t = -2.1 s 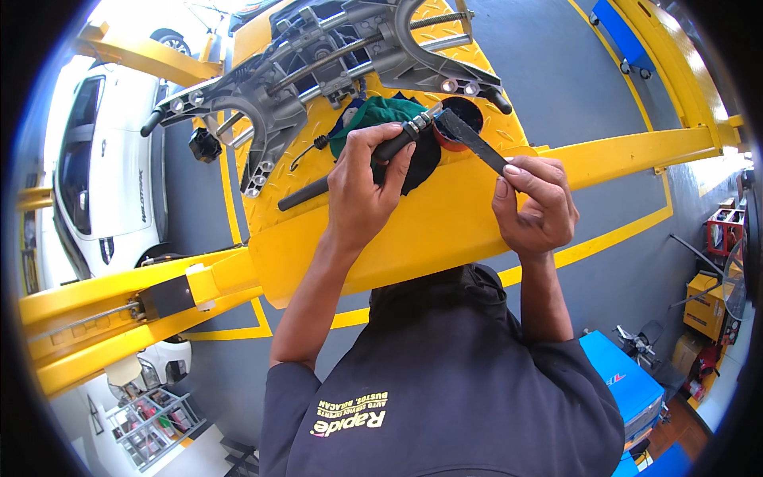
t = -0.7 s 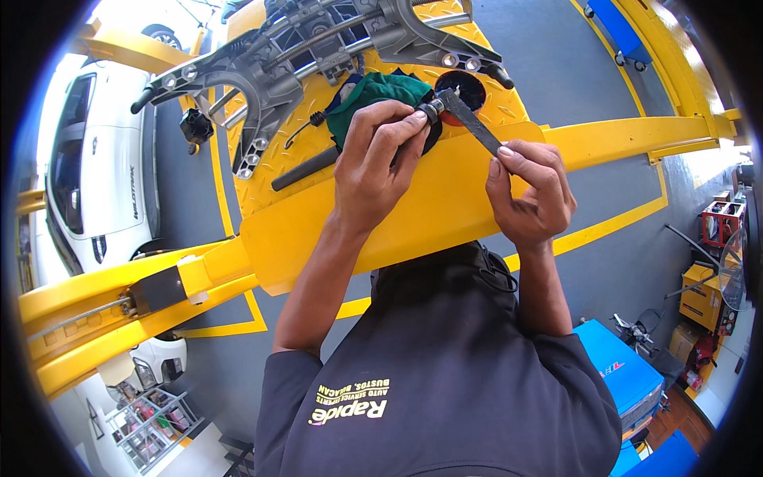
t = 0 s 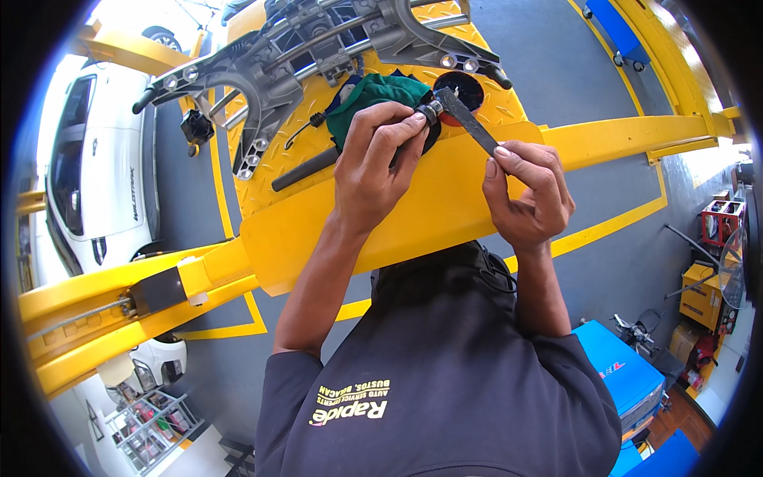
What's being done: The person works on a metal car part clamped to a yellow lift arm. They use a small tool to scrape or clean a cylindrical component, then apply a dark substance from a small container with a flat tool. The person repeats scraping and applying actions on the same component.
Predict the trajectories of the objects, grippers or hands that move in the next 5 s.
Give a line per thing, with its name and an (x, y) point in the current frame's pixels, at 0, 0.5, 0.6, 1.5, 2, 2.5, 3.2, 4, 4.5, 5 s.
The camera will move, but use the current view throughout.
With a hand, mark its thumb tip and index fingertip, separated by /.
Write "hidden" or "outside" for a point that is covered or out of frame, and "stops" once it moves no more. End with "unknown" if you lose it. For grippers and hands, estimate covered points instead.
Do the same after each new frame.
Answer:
black-handled metal clamp pin: (424, 116) (425, 116) (424, 115) (427, 118) (421, 114) (415, 117) (402, 110) (414, 132) (421, 139) (422, 138)
flat dark metal blade: (470, 123) (468, 126) (466, 128) (461, 118) (475, 133) (462, 129) (463, 129) (469, 149) stops
left hand: (425, 131)/(418, 124) (425, 131)/(417, 123) (424, 130)/(415, 122) (426, 135)/(422, 131) (419, 129)/(411, 123) (418, 131)/(402, 124) (396, 118)/(386, 122) (411, 146)/(397, 146) (422, 159)/(398, 154) (422, 157)/(398, 151)
right hand: (489, 156)/(499, 153) (487, 160)/(497, 158) (484, 162)/(496, 161) (489, 148)/(495, 143) (499, 164)/(508, 162) (488, 160)/(497, 159) (487, 164)/(497, 163) (496, 182)/(507, 182) (498, 186)/(509, 189) (501, 181)/(513, 185)

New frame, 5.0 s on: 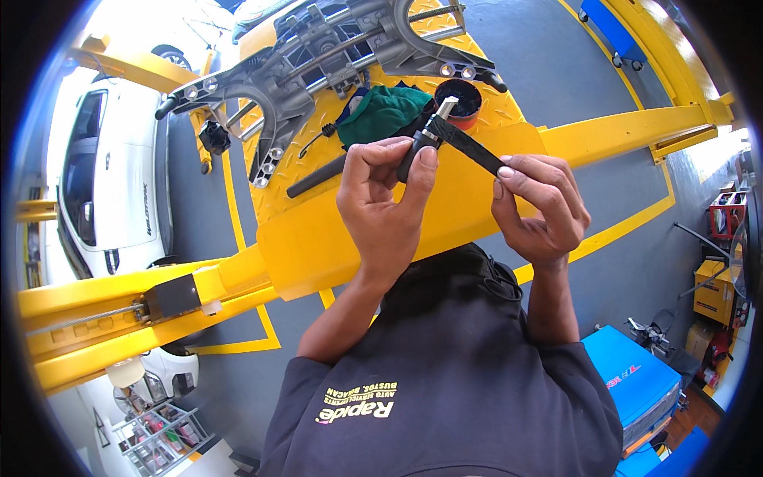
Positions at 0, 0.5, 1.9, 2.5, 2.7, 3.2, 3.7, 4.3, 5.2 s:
black-handled metal clamp pin: (426, 138) (428, 136) (434, 145) (443, 153) (443, 153) (449, 150) (447, 150) (441, 149) (447, 151)
flat dark metal blade: (469, 145) (479, 145) (484, 154) (488, 157) (487, 152) (506, 158) (505, 159) (508, 157) (502, 148)
left hand: (426, 156)/(405, 152) (430, 155)/(406, 150) (394, 149)/(430, 158) (401, 156)/(437, 165) (412, 159)/(430, 161) (422, 161)/(427, 167) (418, 157)/(427, 169) (411, 156)/(420, 167) (407, 153)/(440, 163)
right hand: (501, 175)/(511, 175) (508, 175)/(516, 175) (508, 180)/(522, 185) (515, 185)/(529, 188) (514, 178)/(530, 183) (525, 182)/(542, 187) (523, 185)/(539, 188) (531, 181)/(546, 183) (523, 175)/(538, 177)

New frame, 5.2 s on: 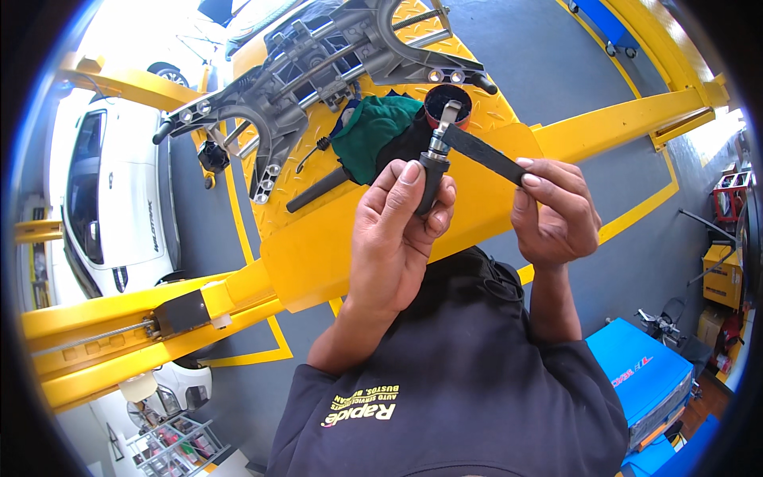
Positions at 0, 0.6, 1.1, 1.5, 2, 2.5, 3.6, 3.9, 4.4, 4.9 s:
black-handled metal clamp pin: (435, 160) (436, 158) (441, 160) (441, 163) (439, 167) (378, 175) (259, 224) (262, 225) (287, 211) (277, 206)
flat dark metal blade: (485, 155) (486, 154) (489, 154) (494, 159) (487, 162) (464, 102) stops
left hand: (395, 165)/(429, 171) (427, 178)/(414, 174) (445, 184)/(415, 177) (451, 187)/(414, 177) (451, 193)/(416, 184) (370, 195)/(368, 187) (251, 238)/(264, 220) (254, 237)/(270, 222) (251, 215)/(264, 208) (253, 155)/(274, 148)
right hand: (515, 177)/(529, 179) (520, 181)/(536, 184) (522, 182)/(538, 184) (527, 192)/(543, 192) (526, 189)/(542, 190) (477, 105)/(483, 102) (268, 251)/(262, 230) (269, 247)/(264, 233) (287, 231)/(294, 217) (282, 220)/(283, 206)

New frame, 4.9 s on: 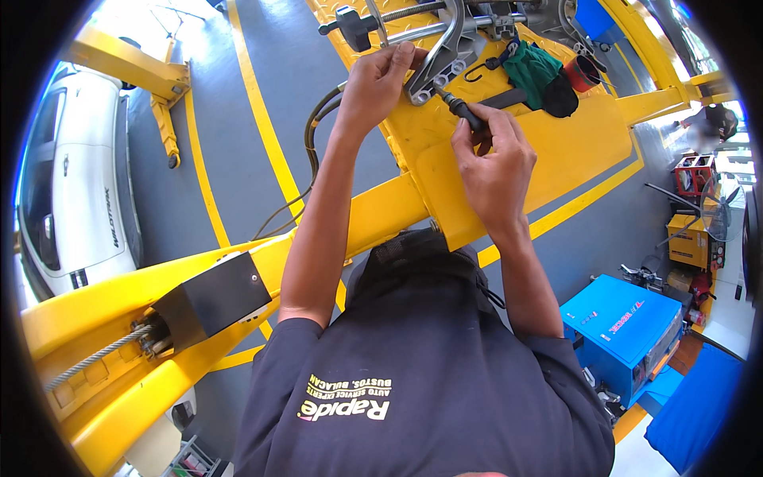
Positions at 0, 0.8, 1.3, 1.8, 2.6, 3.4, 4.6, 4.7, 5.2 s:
black-handled metal clamp pin: (459, 107) (455, 92) (451, 88) (443, 90) (440, 89) (438, 86) (452, 90) (456, 90) (443, 84)
left hand: (412, 47)/(424, 52) (422, 59)/(422, 59) (426, 62)/(425, 61) (428, 64)/(420, 66) (426, 65)/(418, 66) (419, 61)/(411, 77) (422, 55)/(419, 74) stops
right hand: (463, 125)/(471, 109) (452, 99)/(464, 88) (442, 91)/(456, 85) (436, 96)/(457, 97) (435, 95)/(453, 94) (436, 92)/(454, 99) (445, 91)/(463, 101) (444, 89)/(462, 100) (440, 91)/(454, 83)

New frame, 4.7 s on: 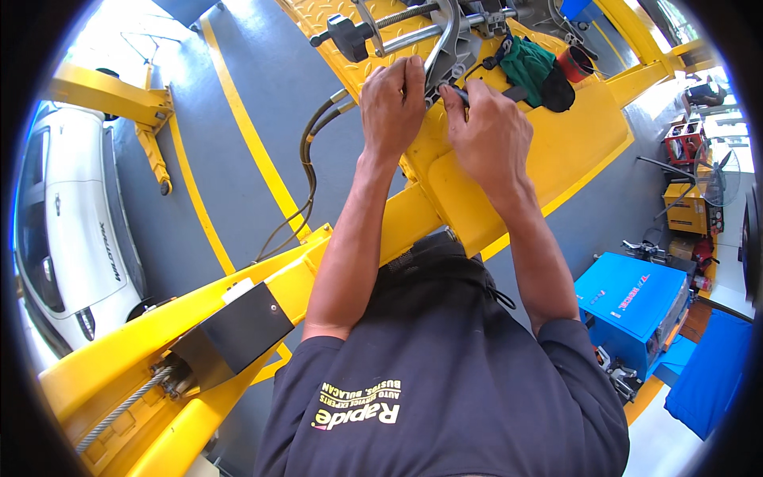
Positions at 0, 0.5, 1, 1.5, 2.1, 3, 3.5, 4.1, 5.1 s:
black-handled metal clamp pin: (457, 94) (443, 89) (446, 91) (449, 92) (454, 94) (458, 98) (469, 92) (453, 123) (438, 113)
left hand: (419, 60)/(415, 80) (420, 59)/(416, 78) (417, 61)/(413, 71) (429, 60)/(413, 81) (426, 57)/(415, 81) (433, 58)/(416, 78) (433, 59)/(415, 87) (378, 49)/(419, 65) (380, 56)/(420, 67)
right hand: (445, 95)/(463, 104) (440, 97)/(453, 87) (445, 96)/(461, 98) (450, 101)/(466, 99) (448, 99)/(466, 106) (451, 102)/(466, 96) (455, 99)/(468, 94) (453, 134)/(466, 133) (433, 119)/(444, 117)

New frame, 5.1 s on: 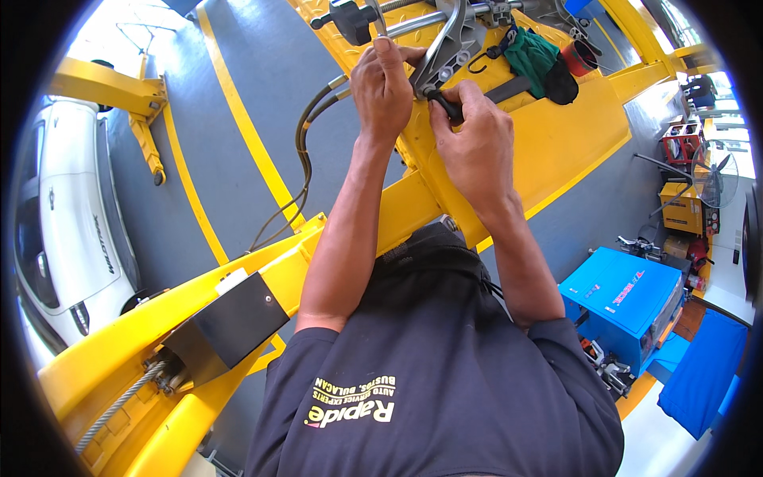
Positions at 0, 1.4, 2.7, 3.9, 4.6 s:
black-handled metal clamp pin: (441, 100) (433, 102) (443, 72) (451, 80) (482, 76)
left hand: (382, 40)/(423, 54) (417, 41)/(403, 75) (408, 40)/(401, 58) (406, 58)/(412, 52) (395, 57)/(407, 45)
right hand: (435, 106)/(447, 105) (423, 104)/(439, 103) (436, 77)/(451, 70) (443, 87)/(460, 84) (474, 74)/(480, 72)

